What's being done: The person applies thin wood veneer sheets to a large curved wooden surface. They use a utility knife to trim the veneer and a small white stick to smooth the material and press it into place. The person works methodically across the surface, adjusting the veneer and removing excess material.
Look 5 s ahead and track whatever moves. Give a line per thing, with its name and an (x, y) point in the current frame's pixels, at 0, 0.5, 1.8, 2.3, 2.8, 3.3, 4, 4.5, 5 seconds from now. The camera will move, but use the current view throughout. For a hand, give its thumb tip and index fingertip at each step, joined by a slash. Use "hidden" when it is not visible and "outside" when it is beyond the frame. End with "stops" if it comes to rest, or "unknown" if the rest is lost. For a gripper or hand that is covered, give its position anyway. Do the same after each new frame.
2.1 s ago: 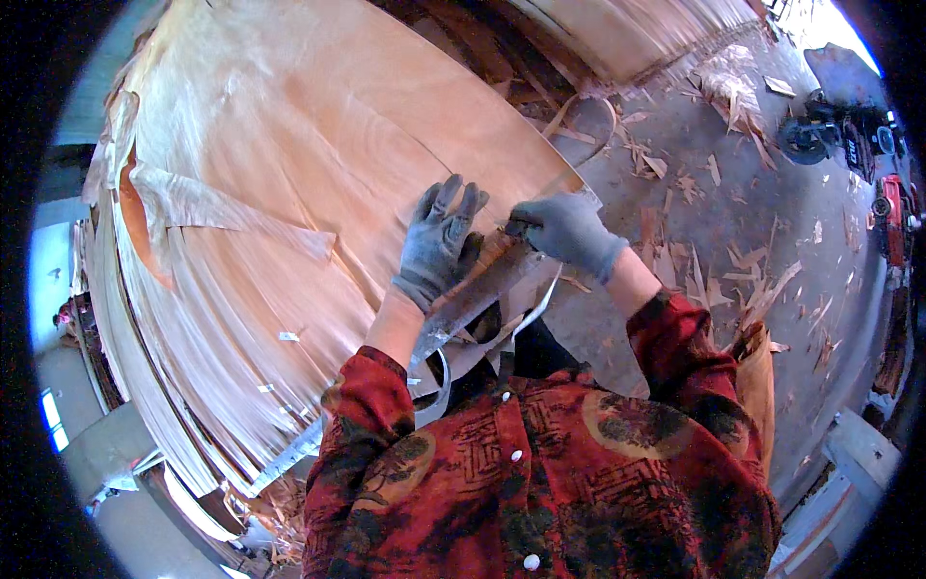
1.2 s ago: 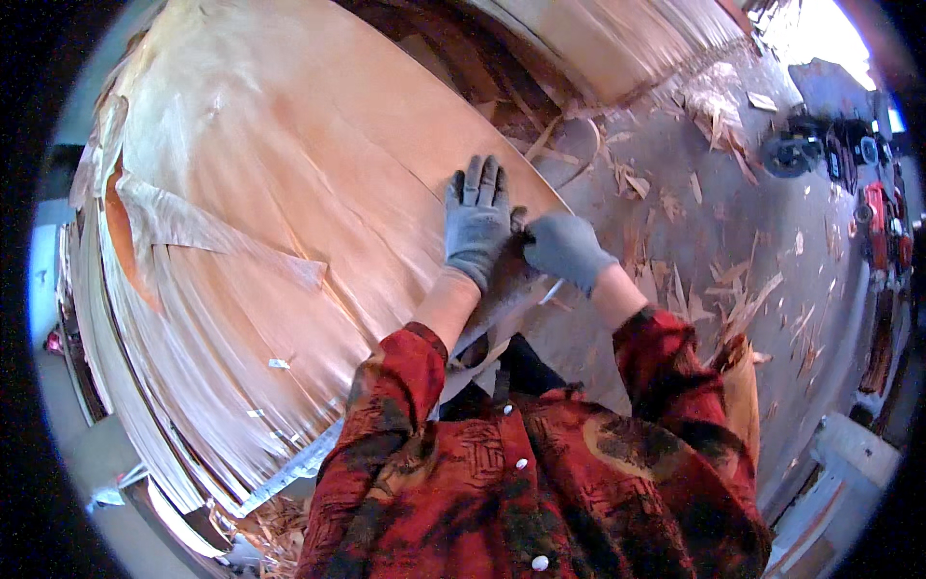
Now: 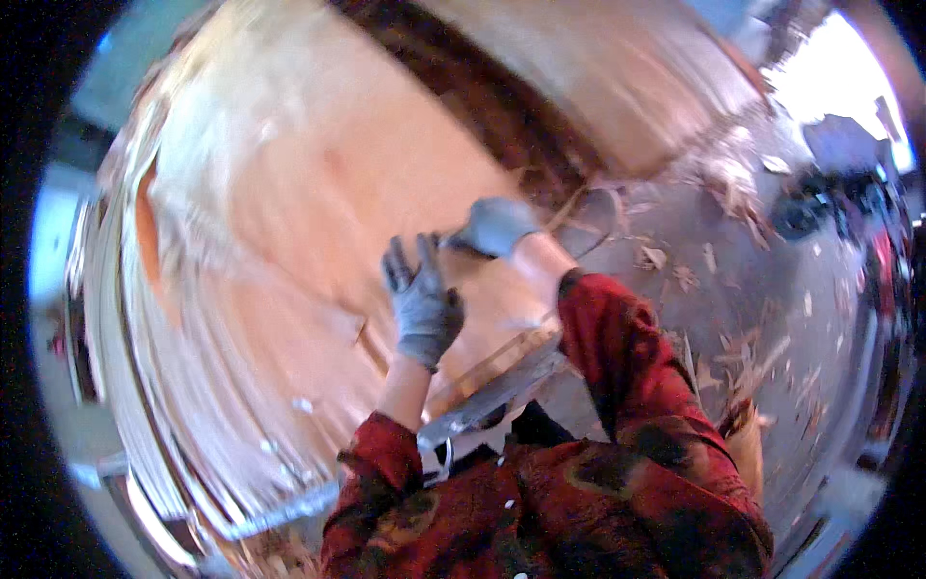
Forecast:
white veneer tape strip: (443, 242) hidden (293, 519) (269, 486) (264, 492) (273, 503) (199, 422) (215, 418) (233, 488)
left hand: (450, 289)/(426, 235) (446, 274)/(450, 242) (259, 535)/(235, 534) (277, 521)/(261, 507) (278, 520)/(253, 508) (279, 507)/(257, 494) (224, 461)/(198, 441) (217, 438)/(199, 419) (224, 517)/(201, 509)
right hand: (460, 234)/(481, 233) (463, 274)/(465, 273) (282, 506)/(285, 508) (270, 487)/(274, 485) (264, 494)/(271, 487) (275, 508)/(283, 505) (196, 425)/(214, 422) (212, 419)/(225, 418) (235, 487)/(238, 490)

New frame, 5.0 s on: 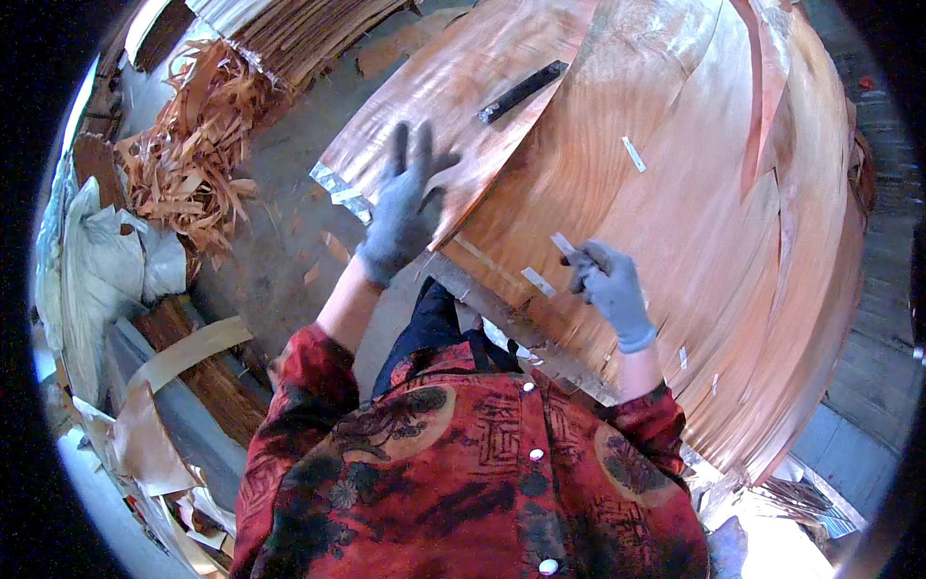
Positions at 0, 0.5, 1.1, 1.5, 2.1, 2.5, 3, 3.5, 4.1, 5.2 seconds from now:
white veneer tape strip: (563, 245) (458, 219) (462, 224) (479, 231) (547, 164) (525, 140) (527, 146) (542, 164) (472, 127) (433, 18)
left hand: (437, 190)/(444, 134) (433, 241)/(433, 186) (450, 260)/(441, 216) (465, 271)/(468, 226) (479, 207)/(480, 149) (483, 201)/(515, 150) (493, 189)/(518, 132) (534, 177)/(546, 145) (438, 184)/(477, 154) (391, 5)/outside
right hand: (584, 263)/(570, 260) (481, 229)/(485, 232) (460, 225)/(487, 233) (496, 231)/(518, 237) (559, 184)/(548, 187) (530, 151)/(526, 158) (533, 148)/(557, 167) (548, 171)/(556, 179) (471, 152)/(468, 154) (422, 25)/(419, 34)

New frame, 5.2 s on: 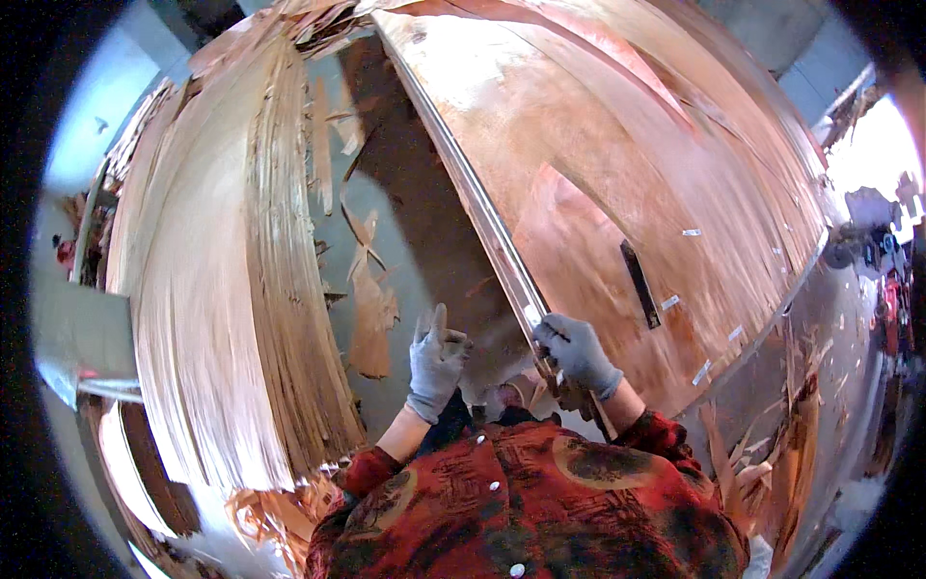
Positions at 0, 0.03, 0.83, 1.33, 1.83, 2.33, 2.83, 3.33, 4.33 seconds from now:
white veneer tape strip: (532, 316) (541, 304) (561, 192) (543, 169) (536, 174) (550, 177) (545, 206) (523, 225) (605, 209)
left hand: (465, 342)/(441, 302) (463, 333)/(440, 290) (537, 203)/(514, 142) (545, 198)/(518, 141) (540, 193)/(522, 144) (550, 167)/(543, 130) (584, 165)/(576, 126) (505, 245)/(522, 201) (572, 222)/(601, 190)
right hand: (544, 330)/(543, 334) (549, 322)/(548, 328) (565, 210)/(559, 215) (551, 181)/(557, 185) (550, 182)/(569, 188) (567, 183)/(585, 190) (546, 216)/(552, 227) (531, 238)/(541, 249) (603, 222)/(593, 236)

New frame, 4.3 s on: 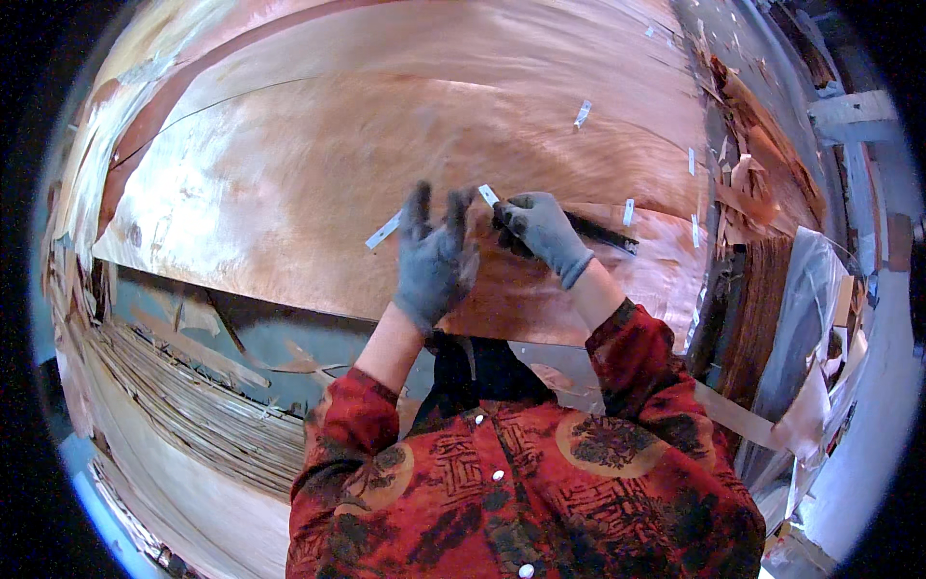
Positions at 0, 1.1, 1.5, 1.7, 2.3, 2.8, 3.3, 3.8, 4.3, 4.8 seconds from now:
black utility knife: (596, 233) (596, 233) (596, 233) (596, 233) (572, 229) (715, 174) (583, 54) (559, 41) (579, 44) (579, 44)
white veneer tape strip: (489, 195) (588, 202) (575, 195) (581, 199) stops
left hand: (473, 243)/(470, 190) (484, 246)/(502, 201) (486, 246)/(503, 199) (486, 243)/(503, 200) (476, 246)/(493, 201) (461, 252)/(477, 205) (465, 252)/(481, 207) (489, 246)/(501, 209) (554, 294)/(551, 247) (623, 278)/(613, 238)
right hand: (497, 203)/(501, 224) (594, 220)/(591, 225) (574, 201)/(601, 215) (582, 205)/(615, 209) (564, 226)/(578, 207) (693, 189)/(701, 184) (572, 74)/(574, 70) (566, 57)/(571, 40) (653, 324)/(654, 314) (674, 376)/(676, 368)

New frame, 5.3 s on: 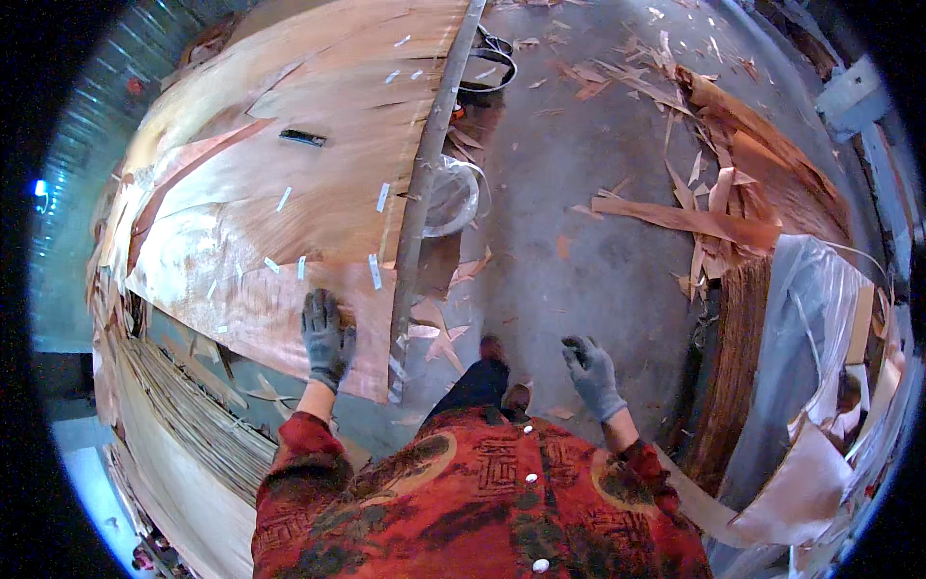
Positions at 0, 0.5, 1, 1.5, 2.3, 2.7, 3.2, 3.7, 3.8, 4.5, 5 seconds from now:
long white veneer tape strip: hidden hidden hidden (537, 75) (522, 67) (507, 80) (509, 47) (507, 54) (505, 53) (515, 53) (508, 88)
left hand: (345, 328)/(328, 295) (350, 352)/(323, 316) (517, 157)/(500, 154) (524, 116)/(520, 120) (504, 71)/(509, 82) (505, 94)/(484, 97) (496, 66)/(494, 71) (494, 84)/(479, 87) (497, 83)/(482, 85) (496, 82)/(488, 86) (501, 94)/(499, 103)
right hand: (566, 353)/(566, 344) (467, 196)/(462, 173) (516, 151)/(504, 150) (548, 113)/(527, 108) (536, 50)/(513, 58) (523, 49)/(501, 64) (517, 37)/(502, 30) (509, 63)/(492, 57) (509, 65)/(492, 59) (513, 75)/(498, 73) (516, 75)/(513, 77)

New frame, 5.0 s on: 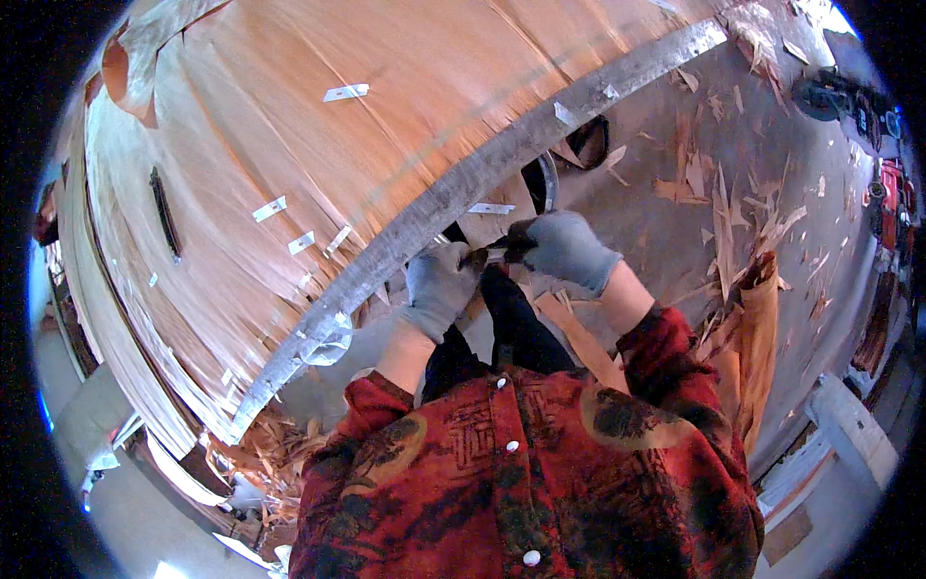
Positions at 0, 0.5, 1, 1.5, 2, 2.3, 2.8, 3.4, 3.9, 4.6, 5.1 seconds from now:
black utility knife: (166, 214) (166, 214) (166, 214) (166, 214) (176, 189) (192, 154) (173, 335) (98, 318) (77, 256) hidden hidden
long white veneer tape strip: (496, 252) (623, 155) (396, 323) (358, 437) (388, 463) (384, 471) hidden hidden (145, 331) hidden hidden
left hand: (478, 251)/(469, 253) (466, 213)/(456, 202) (346, 434)/(342, 432) (349, 454)/(353, 457) (401, 500)/(408, 504) (372, 478)/(379, 480) (208, 436)/(212, 436) (225, 431)/(230, 435) (133, 322)/(137, 328) (108, 256)/(111, 265) (83, 206)/(84, 214)
right hand: (524, 249)/(523, 241) (477, 254)/(479, 203) (472, 232)/(483, 183) (318, 320)/(320, 289) (198, 195)/(205, 171) (221, 153)/(225, 155) (186, 309)/(200, 311) (109, 305)/(113, 300) (88, 247)/(94, 239) (97, 81)/(100, 77) unknown

